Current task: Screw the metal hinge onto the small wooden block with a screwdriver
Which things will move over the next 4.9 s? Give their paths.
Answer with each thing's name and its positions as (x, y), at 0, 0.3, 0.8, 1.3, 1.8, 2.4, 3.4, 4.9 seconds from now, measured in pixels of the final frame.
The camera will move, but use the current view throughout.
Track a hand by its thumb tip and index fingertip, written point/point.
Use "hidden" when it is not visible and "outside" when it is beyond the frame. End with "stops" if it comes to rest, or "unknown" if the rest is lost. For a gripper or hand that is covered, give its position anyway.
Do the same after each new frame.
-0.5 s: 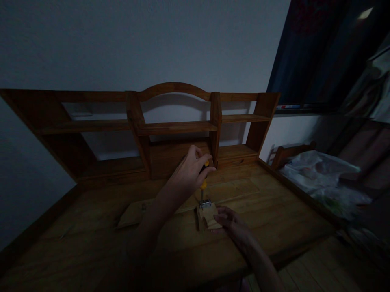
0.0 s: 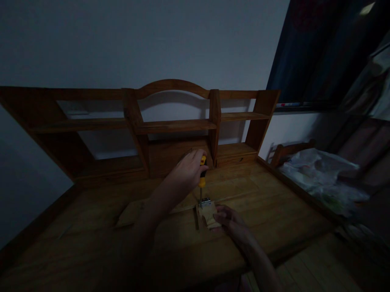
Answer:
left hand: (206, 166)/(209, 159) (205, 166)/(208, 158) (211, 166)/(202, 160) (203, 170)/(209, 158) (197, 166)/(207, 157) (201, 162)/(204, 156) (207, 161)/(205, 154) (204, 159)/(203, 159)

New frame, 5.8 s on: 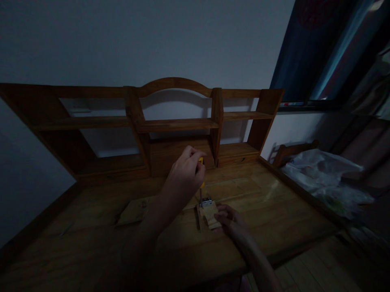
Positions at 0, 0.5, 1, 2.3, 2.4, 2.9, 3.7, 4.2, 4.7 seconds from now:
left hand: (199, 164)/(208, 157) (194, 163)/(207, 160) (206, 161)/(202, 162) (205, 159)/(202, 156) (201, 159)/(203, 155) (205, 160)/(206, 156) (203, 163)/(209, 156) (205, 163)/(203, 153) (200, 167)/(207, 160)

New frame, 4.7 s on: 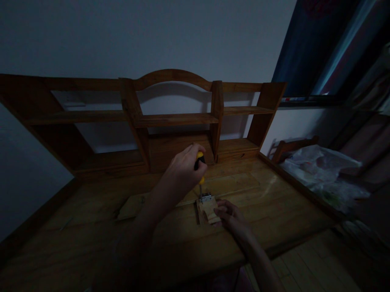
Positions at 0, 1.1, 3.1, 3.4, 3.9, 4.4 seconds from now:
left hand: (200, 162)/(207, 155) (207, 159)/(202, 155) (204, 160)/(198, 154) (201, 162)/(202, 150) (200, 166)/(207, 152) (203, 157)/(202, 153)

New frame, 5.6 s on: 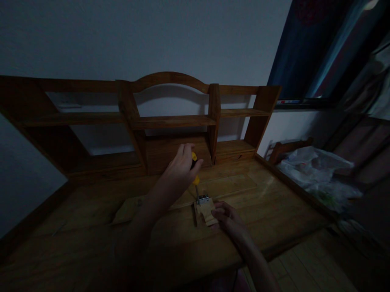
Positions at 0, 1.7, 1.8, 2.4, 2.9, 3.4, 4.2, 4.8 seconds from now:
left hand: (201, 160)/(199, 150) (205, 164)/(199, 152) (201, 165)/(201, 148) (199, 162)/(202, 150) (203, 162)/(201, 153) (202, 164)/(201, 156) (197, 168)/(201, 154) (192, 165)/(205, 159)

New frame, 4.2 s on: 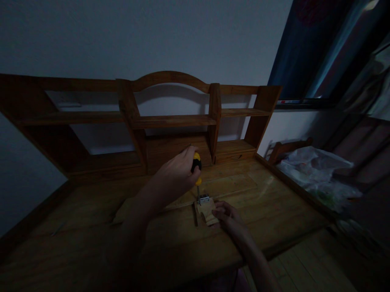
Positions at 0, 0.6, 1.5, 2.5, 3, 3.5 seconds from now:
left hand: (198, 167)/(202, 154) (192, 164)/(205, 158) (201, 161)/(207, 148) (207, 160)/(206, 151) (199, 162)/(206, 152) (203, 158)/(202, 155)

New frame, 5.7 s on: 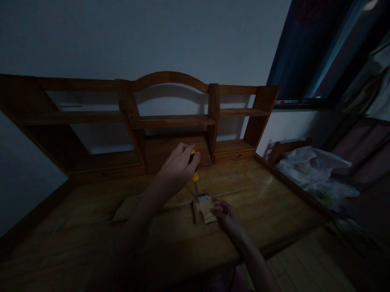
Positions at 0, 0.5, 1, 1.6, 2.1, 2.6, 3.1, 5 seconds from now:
left hand: (198, 156)/(200, 150) (204, 157)/(196, 151) (193, 160)/(196, 150) (193, 165)/(200, 153) (198, 166)/(197, 154) (200, 160)/(197, 151) (203, 159)/(197, 151) (198, 161)/(199, 150)

